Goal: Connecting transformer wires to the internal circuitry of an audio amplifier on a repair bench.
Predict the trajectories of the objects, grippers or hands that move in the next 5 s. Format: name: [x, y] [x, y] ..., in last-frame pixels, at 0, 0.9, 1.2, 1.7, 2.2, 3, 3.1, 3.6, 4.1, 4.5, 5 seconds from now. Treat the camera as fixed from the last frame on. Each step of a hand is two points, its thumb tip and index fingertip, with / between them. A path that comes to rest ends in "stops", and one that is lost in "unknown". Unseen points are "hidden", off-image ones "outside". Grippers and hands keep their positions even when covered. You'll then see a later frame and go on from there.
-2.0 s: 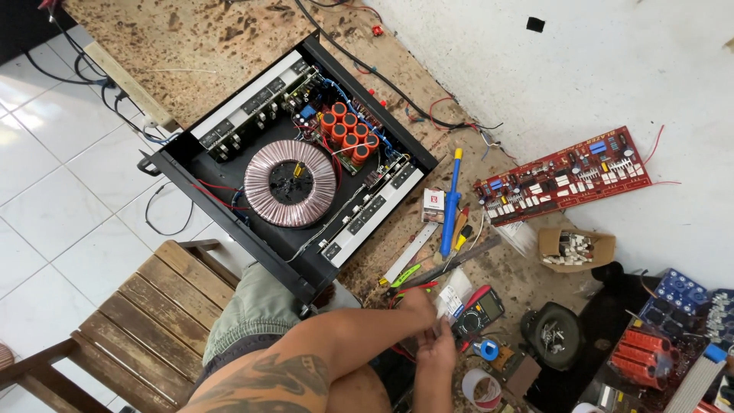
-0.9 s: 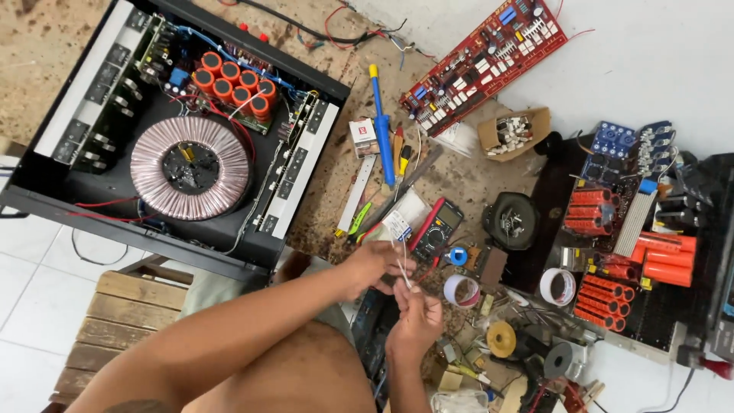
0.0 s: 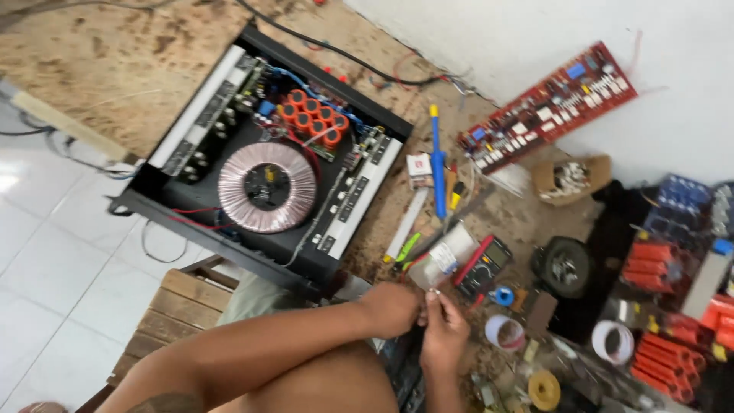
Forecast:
white zip tie: [428, 293] [427, 226] [352, 149] [318, 141] [314, 156] stops
left hand: [415, 313]/[414, 314] [275, 196]/[280, 197] [279, 130]/[280, 133] [297, 149]/[292, 161] [297, 141]/[296, 154] [294, 146]/[299, 151] [290, 145]/[298, 147] [295, 146]/[305, 151] [308, 151]/[315, 149] stops
right hand: [437, 293]/[432, 290] [466, 223]/[469, 220] [380, 158]/[382, 157] [347, 142]/[348, 144] [325, 166]/[325, 163] [319, 155]/[308, 150] [320, 156]/[308, 150] [324, 160]/[321, 159] [325, 159]/[325, 153] [319, 153]/[320, 148] [317, 152]/[316, 148]

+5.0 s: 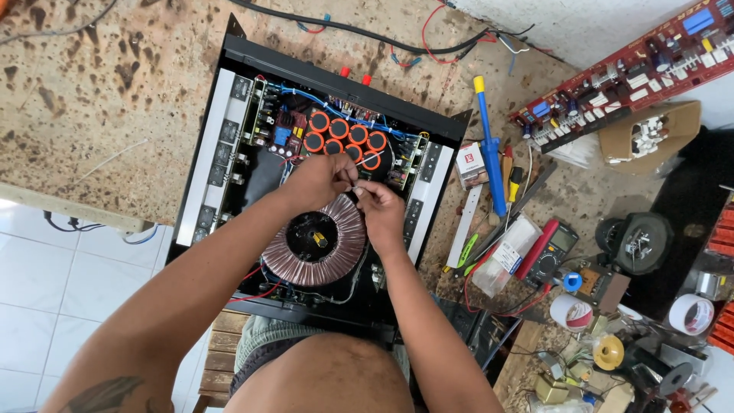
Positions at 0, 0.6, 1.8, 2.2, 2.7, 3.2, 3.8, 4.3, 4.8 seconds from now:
small yellow-handled screwdriver: [319, 239] [319, 239] [319, 239] [319, 239] [319, 239] [319, 239] [320, 249] [379, 253] [519, 321]
white zip tie: [354, 185] [359, 183] [363, 188] [369, 194] hidden hidden [374, 200] [377, 201] [381, 199]
left hand: [349, 188]/[354, 180] [351, 187]/[352, 182] [346, 184]/[342, 187] [351, 185]/[346, 189] [350, 189]/[347, 191] [350, 194]/[346, 194] [353, 200]/[345, 191] [353, 204]/[344, 191] [355, 197]/[349, 200]
right hand: [359, 188]/[356, 181] [367, 181]/[365, 181] [373, 198]/[372, 192] [380, 202]/[383, 208] [384, 199]/[386, 211] [385, 214]/[381, 214] [318, 253]/[315, 237] [376, 250]/[372, 246] [543, 334]/[530, 322]

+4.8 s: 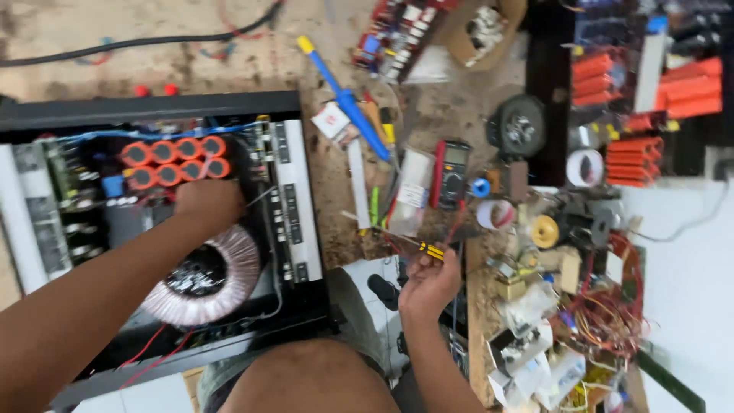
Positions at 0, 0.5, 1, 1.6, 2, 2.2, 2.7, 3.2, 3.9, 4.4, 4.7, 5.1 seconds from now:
small yellow-handled screwdriver: [427, 249] [510, 271] [526, 243] [531, 262] [490, 197] [472, 165] [420, 112] stops
left hand: [229, 207]/[226, 213] [244, 206]/[245, 209] [244, 205]/[243, 206] [249, 207]/[240, 205] [252, 205]/[242, 202] [251, 205]/[242, 202] [237, 201]/[236, 203] [226, 201]/[224, 204] [217, 201]/[219, 204] [220, 201]/[221, 204] [236, 257]/[237, 247] outside
right hand: [448, 250]/[435, 245] [517, 282]/[513, 276] [511, 250]/[508, 242] [524, 263]/[531, 260] [490, 205]/[496, 198] [473, 173]/[476, 167] [426, 126]/[433, 127] [252, 205]/[247, 202] [236, 214]/[244, 216] [248, 219]/[245, 219] [325, 260]/[318, 257] [321, 254]/[315, 255]

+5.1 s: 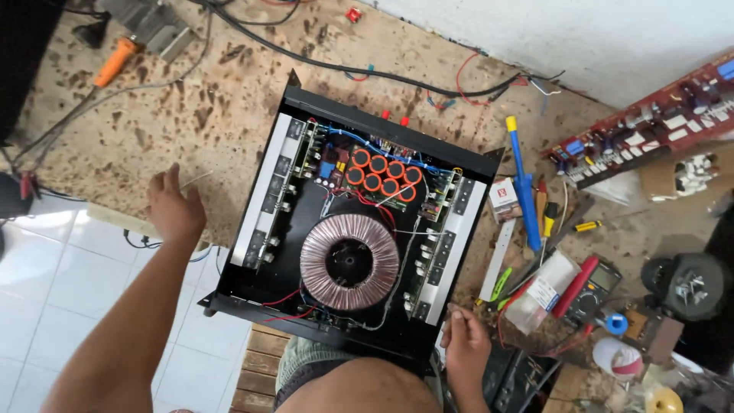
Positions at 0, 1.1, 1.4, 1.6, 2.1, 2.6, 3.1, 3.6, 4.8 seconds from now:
white zip tie: [197, 179] [355, 317] [417, 287] [429, 243] [391, 207] [383, 209] [384, 211] [396, 216] [391, 215]
left hand: [190, 188]/[177, 168] [345, 321]/[341, 322] [353, 277]/[356, 269] [365, 227]/[360, 220] [369, 211]/[365, 213] [374, 214]/[367, 213] [375, 218]/[365, 213] [392, 222]/[392, 216] [388, 207]/[388, 198]
right hand: [457, 313]/[446, 309] [371, 327]/[362, 317] [438, 304]/[435, 302] [458, 264]/[455, 261] [409, 225]/[406, 212] [393, 216]/[380, 205] [396, 219]/[391, 221] [402, 219]/[400, 211] [398, 221]/[390, 218]

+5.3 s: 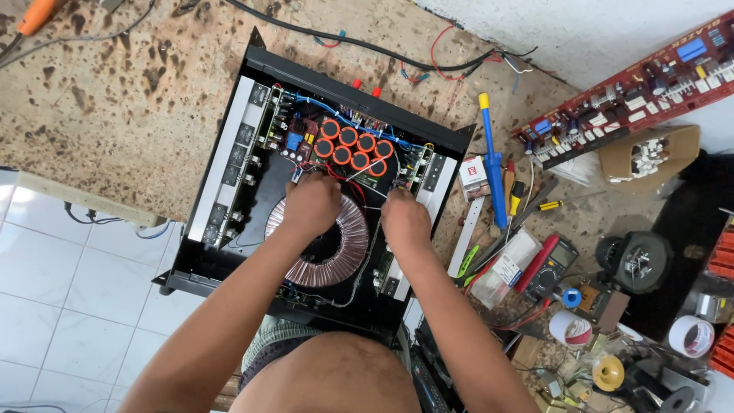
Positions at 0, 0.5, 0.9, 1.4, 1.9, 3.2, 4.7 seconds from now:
white zip tie: [367, 188] [357, 185] [351, 185] [350, 188] hidden [367, 194] [376, 193]
left hand: [338, 188]/[333, 195] [337, 184]/[335, 191] [337, 185]/[336, 190] [334, 189]/[327, 187] [357, 198]/[355, 194] [361, 195]/[366, 191] [359, 197]/[363, 193]
right hand: [388, 206]/[392, 202] [375, 197]/[373, 187] [368, 203]/[358, 185] [368, 199]/[356, 185] [368, 203]/[363, 198] [369, 197]/[373, 181] [390, 187]/[386, 179]

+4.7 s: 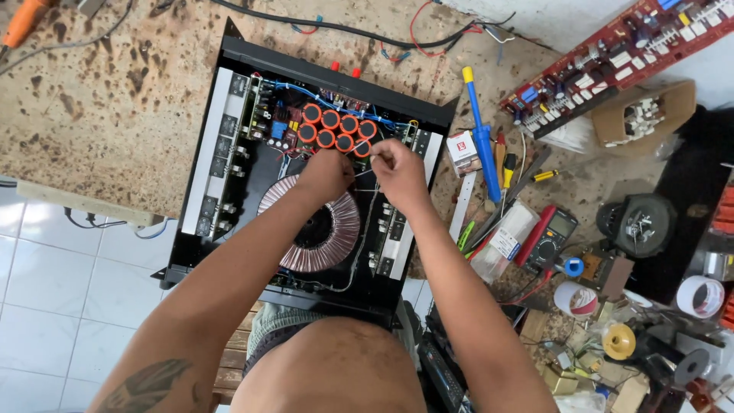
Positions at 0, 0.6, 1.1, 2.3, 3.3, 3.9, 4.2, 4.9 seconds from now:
green-handled wire cutters: [464, 237] [464, 237] [464, 237] [464, 237] [467, 242] [532, 257] [498, 302] [415, 344]
left hand: [349, 180]/[352, 176] [344, 176]/[344, 177] [343, 173]/[344, 176] [226, 207]/[230, 202] [229, 407]/[235, 398] [197, 386]/[201, 372] [153, 272]/[160, 261] [351, 190]/[359, 184]
right hand: [374, 163]/[370, 156] [368, 176]/[364, 179] [366, 193]/[361, 192] [467, 273]/[464, 266] [478, 263]/[473, 253] [547, 260]/[541, 259] [504, 285]/[494, 275] [421, 350]/[409, 320]

